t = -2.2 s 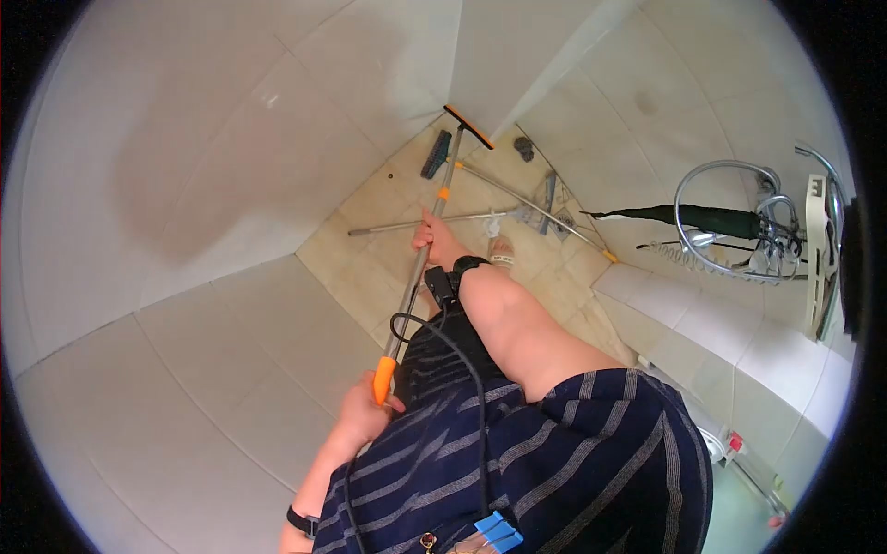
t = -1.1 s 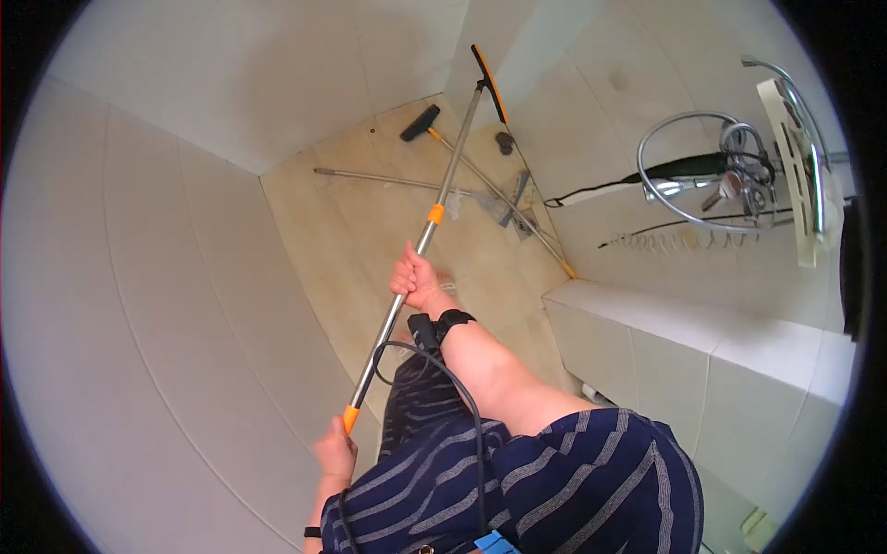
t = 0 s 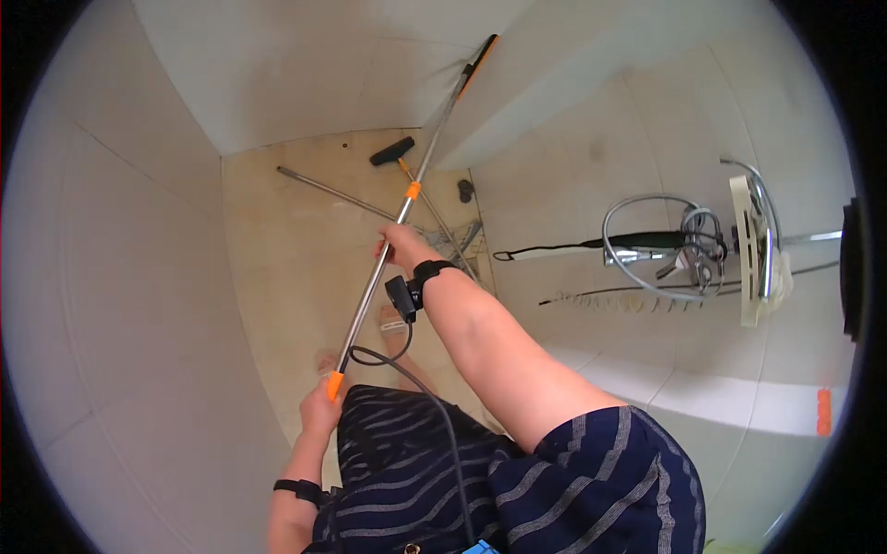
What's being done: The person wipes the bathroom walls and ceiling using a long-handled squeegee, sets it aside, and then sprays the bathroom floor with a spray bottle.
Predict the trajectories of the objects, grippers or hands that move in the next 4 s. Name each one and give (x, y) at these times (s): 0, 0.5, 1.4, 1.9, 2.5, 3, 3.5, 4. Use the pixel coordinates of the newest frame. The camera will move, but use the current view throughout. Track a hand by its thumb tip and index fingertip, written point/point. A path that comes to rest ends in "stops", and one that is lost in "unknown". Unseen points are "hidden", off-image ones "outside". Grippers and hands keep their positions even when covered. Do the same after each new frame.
long squeegee with orange grip and collar: (413, 191) (428, 264) (418, 215) (396, 217) (419, 256) (428, 256) (461, 270) (447, 214)
left hand: (339, 390)/(331, 385) (343, 444)/(338, 439) (350, 388)/(345, 377) (340, 405)/(334, 398) (365, 433)/(359, 423) (337, 440)/(331, 436) (357, 471)/(341, 470) (370, 467)/(359, 472)
right hand: (383, 223)/(384, 228) (410, 272)/(411, 273) (407, 220)/(412, 229) (385, 228)/(389, 233) (409, 276)/(415, 277) (409, 277)/(410, 279) (431, 294)/(436, 297) (408, 243)/(417, 259)

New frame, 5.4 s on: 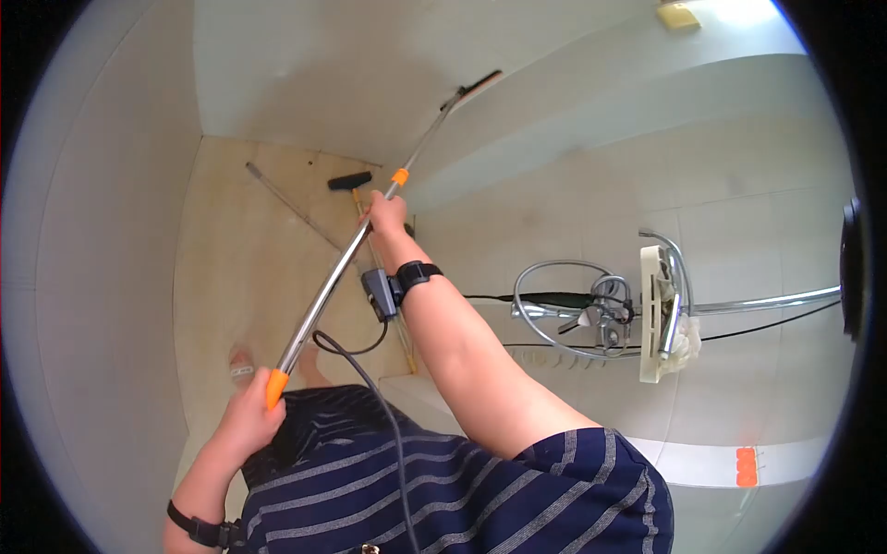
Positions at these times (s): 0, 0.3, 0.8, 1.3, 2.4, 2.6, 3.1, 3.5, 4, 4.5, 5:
long squeegee with orange grip and collar: (401, 177) (415, 205) (403, 167) (380, 303) (591, 546) (566, 477) (519, 392) (495, 389) (429, 355) (481, 421) (542, 470)
left hand: (280, 402)/(268, 386) (277, 434)/(268, 416) (258, 441)/(247, 418) (239, 504)/(230, 493) outside (653, 507)/(562, 502) (624, 293)/(537, 343) (578, 227)/(508, 262) (511, 206)/(471, 208) (631, 284)/(600, 287) (662, 368)/(630, 376)
right hand: (376, 190)/(374, 199) (382, 228)/(381, 233) (368, 194)/(367, 201) (344, 313)/(341, 319) (410, 420)/(393, 415) (435, 435)/(425, 435) (449, 454)/(446, 458) (479, 465)/(477, 458) (443, 488)/(429, 463) unknown

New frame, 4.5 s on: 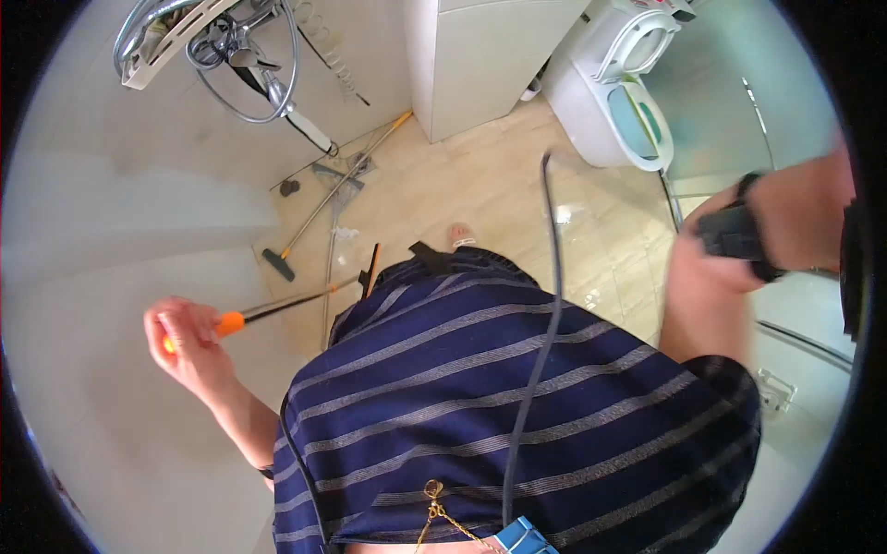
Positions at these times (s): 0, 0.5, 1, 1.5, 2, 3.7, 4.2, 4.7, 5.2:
long squeegee with orange grip and collar: (326, 291) (350, 206) (392, 234) (392, 264) (391, 289) (336, 248) (352, 201) (430, 161) (421, 134)
left hand: (166, 301)/(187, 306) (174, 274)/(205, 290) (193, 250)/(222, 256) (201, 256)/(223, 275) (206, 278)/(232, 293) (219, 214)/(239, 238) (224, 155)/(247, 178) (225, 149)/(250, 173) (303, 70)/(308, 95)

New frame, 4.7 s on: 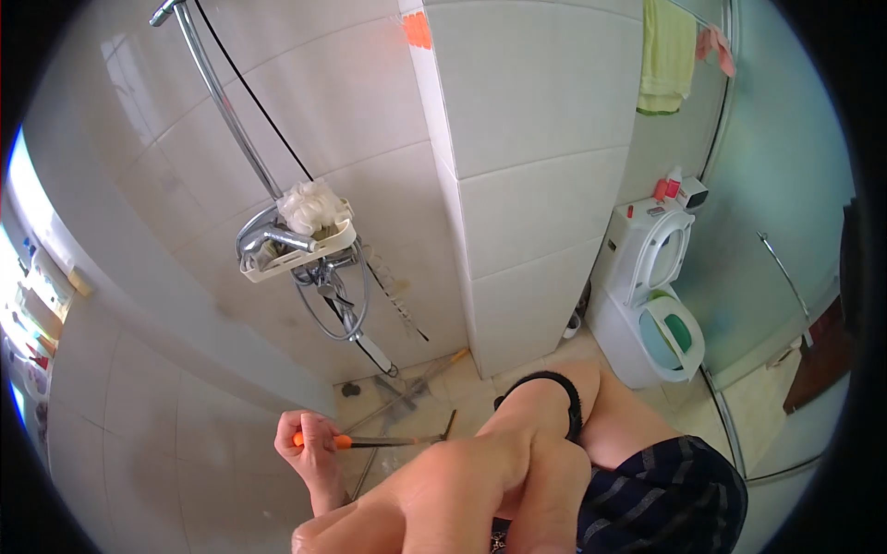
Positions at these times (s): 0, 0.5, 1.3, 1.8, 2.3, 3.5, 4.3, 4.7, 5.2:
long squeegee with orange grip and collar: (414, 440) (409, 438) (502, 395) (455, 376) (514, 392) (463, 353) (427, 249) (433, 246) (441, 246)
left hand: (306, 406)/(316, 422) (345, 398)/(346, 410) (324, 446)/(318, 437) (498, 368)/(491, 343) (531, 343)/(529, 330) (425, 243)/(429, 225) (384, 76)/(388, 69) (404, 79)/(403, 72) (416, 148)/(404, 128)
right hand: outside (392, 423)/(374, 402) (499, 362)/(507, 366) (476, 374)/(477, 369) (555, 383)/(557, 378) (548, 447)/(554, 453) (541, 431)/(550, 430) (549, 446)/(558, 444) (560, 459)/(567, 458)

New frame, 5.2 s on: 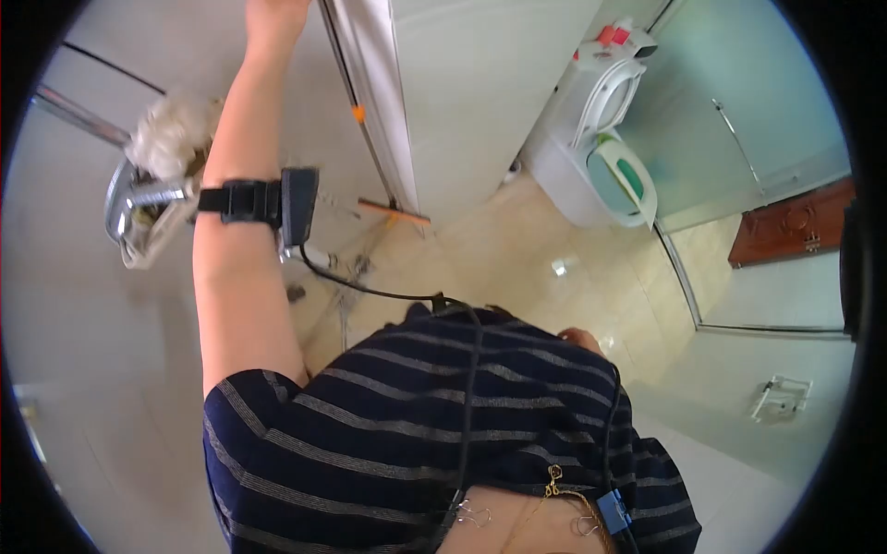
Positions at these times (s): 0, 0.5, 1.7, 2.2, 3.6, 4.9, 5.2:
floor scrub brush with yellow grip: (364, 256) (364, 256) (364, 256) (364, 256) (336, 310) (453, 259) (452, 262)
gray rubber broom with metal handle: (344, 321) (344, 321) (344, 321) (344, 321) (303, 376) (376, 309) (449, 276)
left hand: outside (332, 367)/(323, 363) (337, 392)/(338, 390) (344, 369)/(348, 369) (307, 401)/(311, 395) (422, 294)/(417, 261) (484, 284)/(481, 264)
right hand: (557, 337)/(561, 333) (569, 318)/(574, 315) (398, 301)/(402, 299) (359, 279)/(355, 273) (383, 297)/(390, 289) (454, 283)/(452, 270) (423, 315)/(420, 302)

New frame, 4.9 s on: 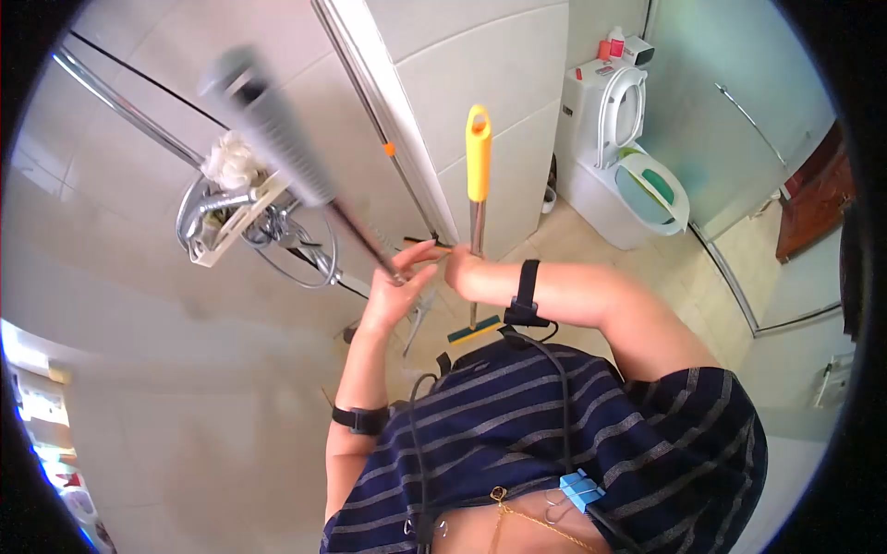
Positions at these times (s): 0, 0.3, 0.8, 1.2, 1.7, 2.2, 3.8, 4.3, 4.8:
floor scrub brush with yellow grip: (475, 256) (473, 258) (470, 269) (520, 270) (586, 295) (600, 299) hidden (515, 293) (421, 358)
gray rubber broom with metal handle: (395, 276) (456, 250) (448, 256) (381, 190) (386, 114) (383, 108) hidden (381, 173) (381, 173)
left hand: (436, 268)/(432, 244) (486, 254)/(483, 238) (470, 258)/(469, 250) (397, 175)/(392, 178) (396, 116)/(393, 115) (395, 119)/(393, 110) unknown
right hand: (481, 281)/(479, 271) (453, 311)/(451, 301) (454, 270)/(458, 253) (509, 253)/(518, 262) (582, 279)/(586, 286) (602, 280)/(604, 288) unknown

